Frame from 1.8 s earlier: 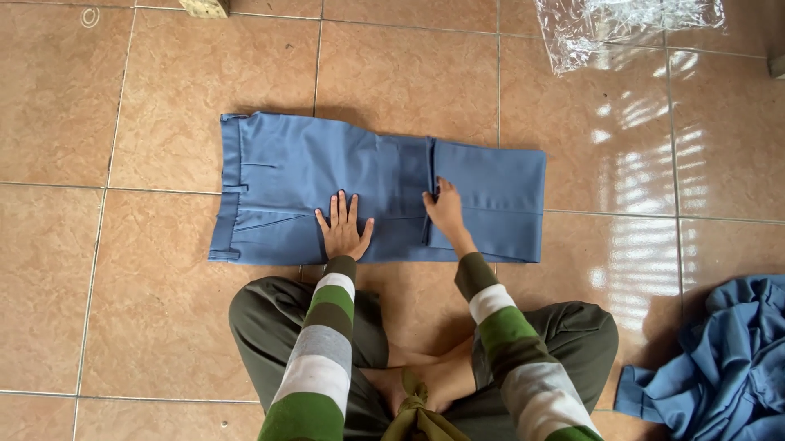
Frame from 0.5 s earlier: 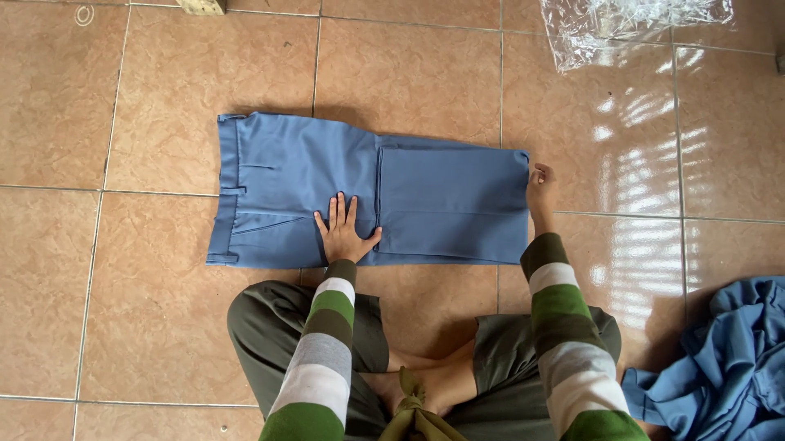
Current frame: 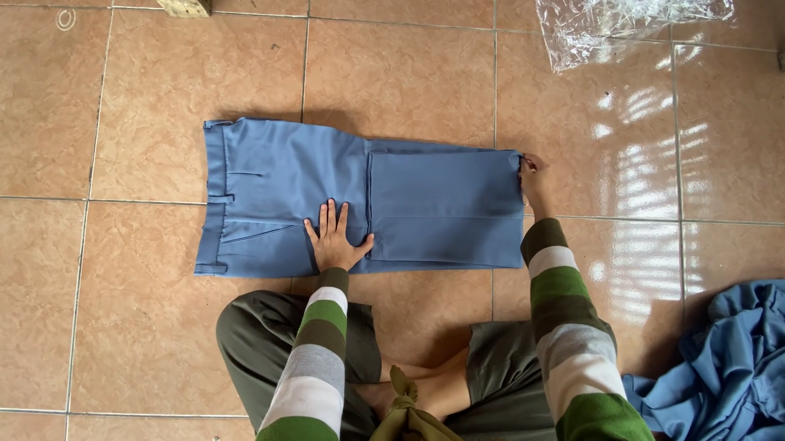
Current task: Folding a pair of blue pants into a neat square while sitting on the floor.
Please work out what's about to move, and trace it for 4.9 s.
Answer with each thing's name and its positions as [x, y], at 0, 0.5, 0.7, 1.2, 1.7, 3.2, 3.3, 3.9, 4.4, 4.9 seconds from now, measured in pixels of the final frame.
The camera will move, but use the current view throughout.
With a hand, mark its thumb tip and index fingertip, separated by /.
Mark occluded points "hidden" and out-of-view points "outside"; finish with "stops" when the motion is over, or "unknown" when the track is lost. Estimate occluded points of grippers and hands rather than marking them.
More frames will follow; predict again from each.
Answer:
blue pants: [362, 202] [362, 202] [361, 202] [361, 202] [361, 202] [390, 209] [395, 209] [422, 207] [400, 206] [396, 206]
left hand: [371, 235]/[346, 202] [370, 233]/[346, 201] [369, 233]/[345, 201] [369, 232]/[344, 201] [368, 233]/[343, 201] [406, 228]/[396, 209] [372, 218]/[362, 199] [349, 220]/[339, 200] [300, 194]/[333, 196] [331, 209]/[330, 204]
right hand: [522, 159]/[520, 155] [537, 160]/[529, 156] [543, 153]/[532, 156] [522, 173]/[508, 145] [515, 156]/[536, 156] [438, 225]/[449, 202] [442, 222]/[455, 199] [477, 206]/[489, 190] [344, 210]/[353, 190] [333, 228]/[325, 205]

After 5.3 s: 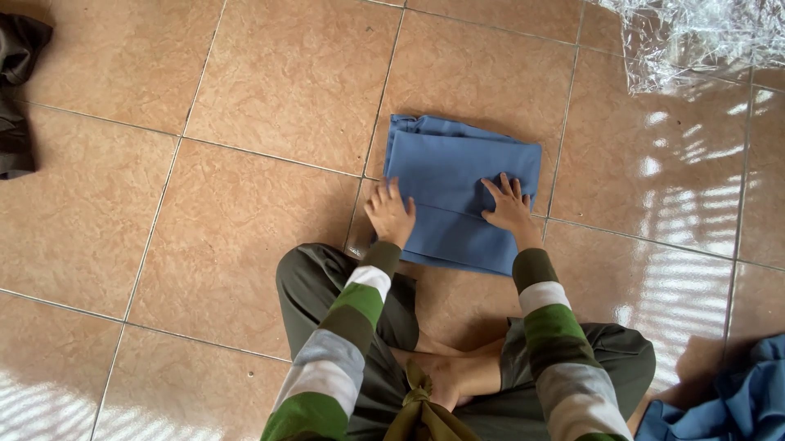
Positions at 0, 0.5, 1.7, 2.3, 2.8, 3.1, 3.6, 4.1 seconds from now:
blue pants: [456, 196] [475, 189] [477, 182] [477, 182] [477, 182] [476, 191] [647, 191] [515, 193]
left hand: [410, 201]/[395, 178] [432, 218]/[424, 173] [460, 179]/[449, 153] [459, 172]/[449, 147] [443, 184]/[418, 162] [445, 197]/[423, 176] [501, 199]/[502, 189] [433, 188]/[426, 178]
right hand: [485, 213]/[484, 181] [477, 222]/[509, 206] [466, 187]/[472, 163] [465, 172]/[469, 150] [535, 185]/[557, 187] [504, 196]/[533, 190] [640, 183]/[666, 174] [453, 195]/[465, 171]

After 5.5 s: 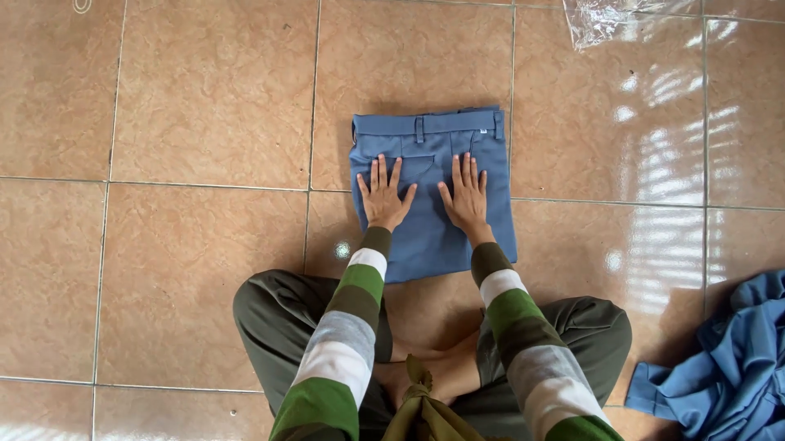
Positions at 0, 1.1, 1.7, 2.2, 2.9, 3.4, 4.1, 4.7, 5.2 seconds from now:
blue pants: [432, 194] [432, 204] [409, 186] [268, 191] [136, 388] [146, 413] [151, 389] stops
left hand: [415, 186]/[397, 158] [391, 182]/[377, 182] [351, 173]/[339, 173] [183, 208]/[194, 204] outside outside [167, 437]/outside [161, 438]/outside [155, 436]/outside
right hand: [440, 182]/[456, 156] [466, 193]/[486, 189] [452, 176]/[473, 160] [283, 179]/[321, 146] [119, 358]/[123, 324] [194, 386]/[169, 370] [151, 439]/[121, 426] [161, 353]/[150, 319] [159, 404]/[134, 381]

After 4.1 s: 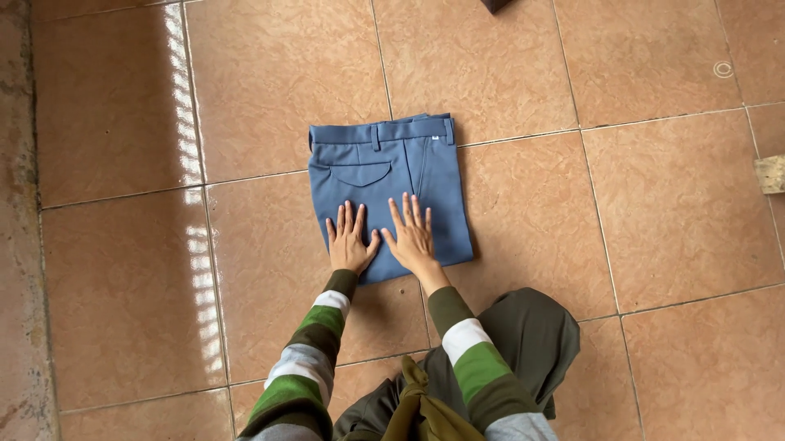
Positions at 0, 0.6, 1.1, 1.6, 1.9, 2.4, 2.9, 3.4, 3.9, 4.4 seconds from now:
left hand: [376, 234]/[362, 204] [373, 228]/[354, 200] [377, 224]/[336, 198] [377, 225]/[335, 201] [418, 221]/[393, 183] [640, 283]/[650, 233] outside/[750, 436] outside outside outside
right hand: [384, 230]/[391, 199] [454, 215]/[480, 196] [411, 226]/[425, 196] [442, 229]/[460, 202] [488, 234]/[512, 202] [641, 312]/[696, 303] outside outside outside outside

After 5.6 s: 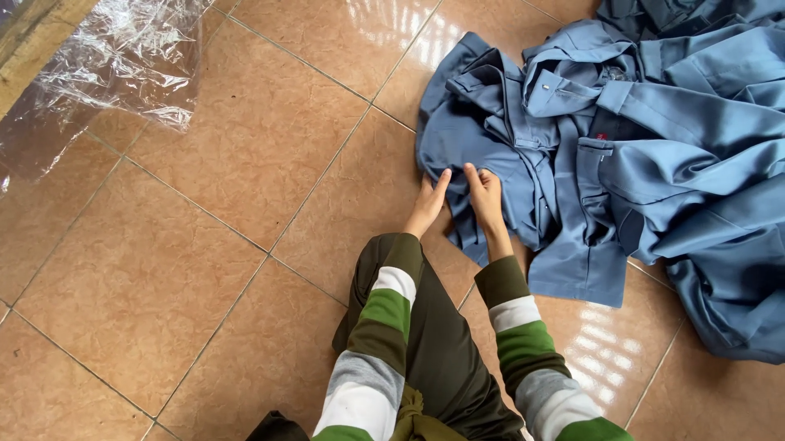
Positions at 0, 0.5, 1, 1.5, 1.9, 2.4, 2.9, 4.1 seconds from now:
blue pants: [469, 145] [388, 148] [402, 175] [278, 139] [217, 215] [225, 276] [212, 304] [180, 332]
left hand: [453, 162]/[433, 164] [356, 181]/[355, 172] [409, 166]/[416, 158] [280, 210]/[283, 207] [236, 282]/[234, 277] [231, 350]/[224, 350] [236, 298]/[208, 307] [212, 401]/[189, 399]
right hand: [469, 166]/[474, 189] [425, 187]/[400, 217] [454, 155]/[417, 164] [313, 116]/[323, 93] [253, 201]/[245, 162] [253, 273]/[245, 238] [278, 307]/[275, 294] [191, 314]/[198, 313]

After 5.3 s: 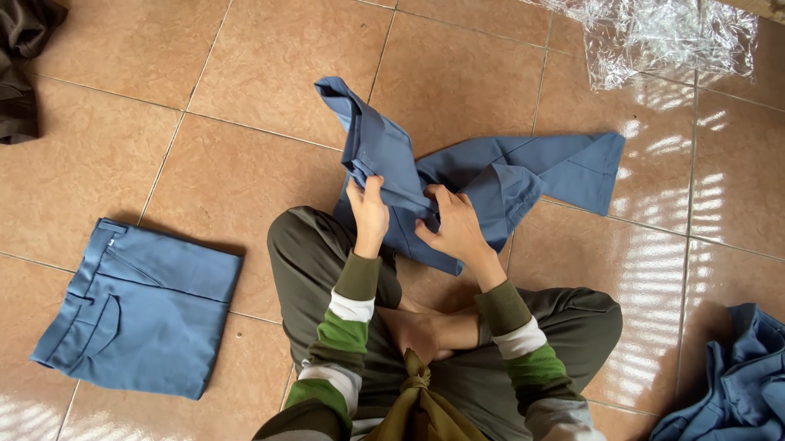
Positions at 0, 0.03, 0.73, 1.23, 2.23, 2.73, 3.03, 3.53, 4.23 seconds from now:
blue pants: [442, 190] [442, 190] [452, 186] [521, 60] [458, 150] [394, 143] [378, 145] [376, 142] [366, 146]
left hand: [378, 182]/[367, 159] [375, 177]/[362, 155] [373, 148]/[371, 123] [330, 53]/[332, 28] [420, 199]/[417, 181] [320, 174]/[312, 164] [345, 178]/[343, 152] [414, 202]/[403, 175] [431, 223]/[384, 181]
right hand: [416, 223]/[425, 192] [416, 225]/[428, 194] [447, 234]/[452, 222] [623, 100]/[627, 91] [480, 206]/[478, 193] [483, 205]/[487, 201] [463, 236]/[466, 200] [478, 219]/[493, 194] [479, 209]/[526, 198]

